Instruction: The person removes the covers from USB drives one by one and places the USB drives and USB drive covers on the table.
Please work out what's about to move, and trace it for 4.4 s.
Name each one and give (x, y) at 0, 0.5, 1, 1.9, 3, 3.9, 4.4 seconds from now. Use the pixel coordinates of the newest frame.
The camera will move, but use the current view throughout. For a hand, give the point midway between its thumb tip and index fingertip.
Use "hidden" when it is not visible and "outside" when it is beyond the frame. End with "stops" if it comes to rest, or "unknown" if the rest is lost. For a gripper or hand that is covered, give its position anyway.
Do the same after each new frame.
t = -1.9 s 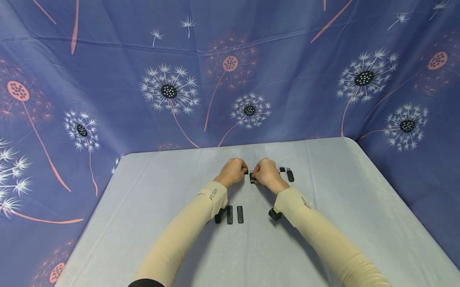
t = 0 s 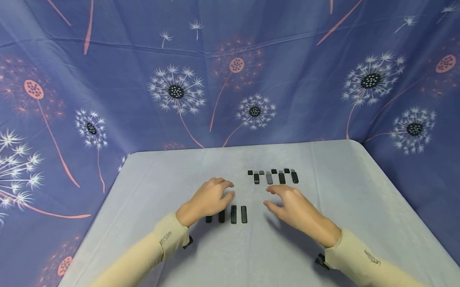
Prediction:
left hand: (238, 190) (237, 190) (237, 203) (244, 207) (250, 199) (250, 211) (251, 209)
right hand: (271, 198) (269, 205) (264, 218) (254, 215) (250, 222) stops

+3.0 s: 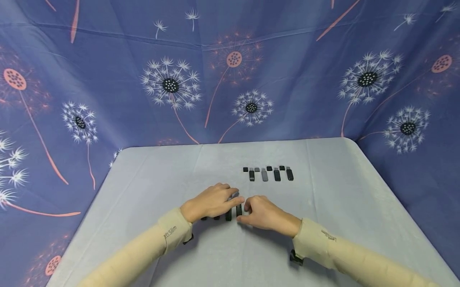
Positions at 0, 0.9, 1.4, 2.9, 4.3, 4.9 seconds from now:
dark grey USB drive: (239, 210) (240, 209) (242, 207) (245, 202) (248, 205) (259, 204)
left hand: (246, 197) (246, 209) (246, 207) (248, 202) (247, 207) (219, 190)
right hand: (246, 220) (246, 219) (247, 216) (243, 210) (243, 215) (259, 212)

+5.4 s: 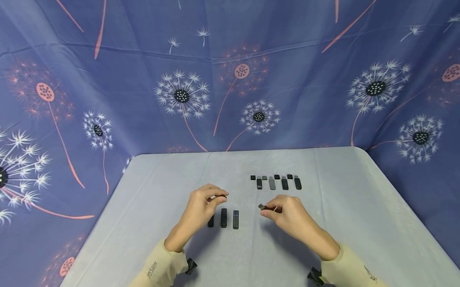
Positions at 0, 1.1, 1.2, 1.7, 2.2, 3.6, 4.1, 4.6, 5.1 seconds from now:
dark grey USB drive: (264, 208) (263, 197) (263, 196) (259, 188) (258, 178) (251, 169) (250, 172) (249, 176) (249, 179)
small dark grey USB cap: (224, 196) (227, 186) (228, 185) (229, 177) (232, 172) (231, 168) (235, 171) (237, 174) (240, 177)
left hand: (232, 198) (233, 189) (233, 188) (234, 180) (237, 173) (236, 169) (240, 172) (243, 174) (246, 176)
right hand: (266, 215) (266, 198) (266, 196) (263, 188) (261, 179) (254, 166) (253, 169) (253, 173) (252, 177)

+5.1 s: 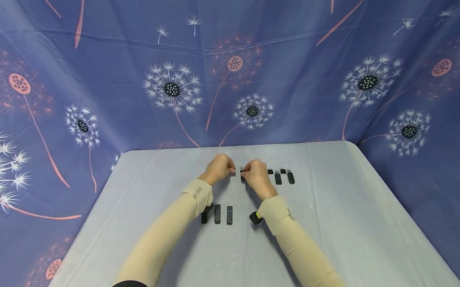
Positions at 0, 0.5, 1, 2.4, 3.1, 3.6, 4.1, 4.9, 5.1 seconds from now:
left hand: (239, 172) (241, 173) (241, 173) (241, 174) (233, 174) (232, 187) (230, 192) (230, 207) (229, 205)
right hand: (246, 173) (244, 179) (244, 179) (258, 176) (265, 183) (264, 194) (257, 209) (244, 223) (243, 222)

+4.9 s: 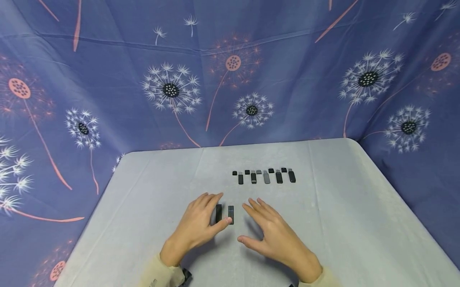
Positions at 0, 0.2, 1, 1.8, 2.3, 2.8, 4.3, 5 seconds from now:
glossy black USB drive with cap: (231, 214) (231, 214) (231, 214) (231, 214) (230, 213) (230, 213) (233, 206) (236, 205)
left hand: (230, 206) (229, 205) (230, 207) (222, 207) (223, 206) (229, 207) (235, 199) (238, 202)
right hand: (245, 223) (243, 222) (238, 214) (237, 216) (235, 221) (236, 222) (241, 213) (243, 210)

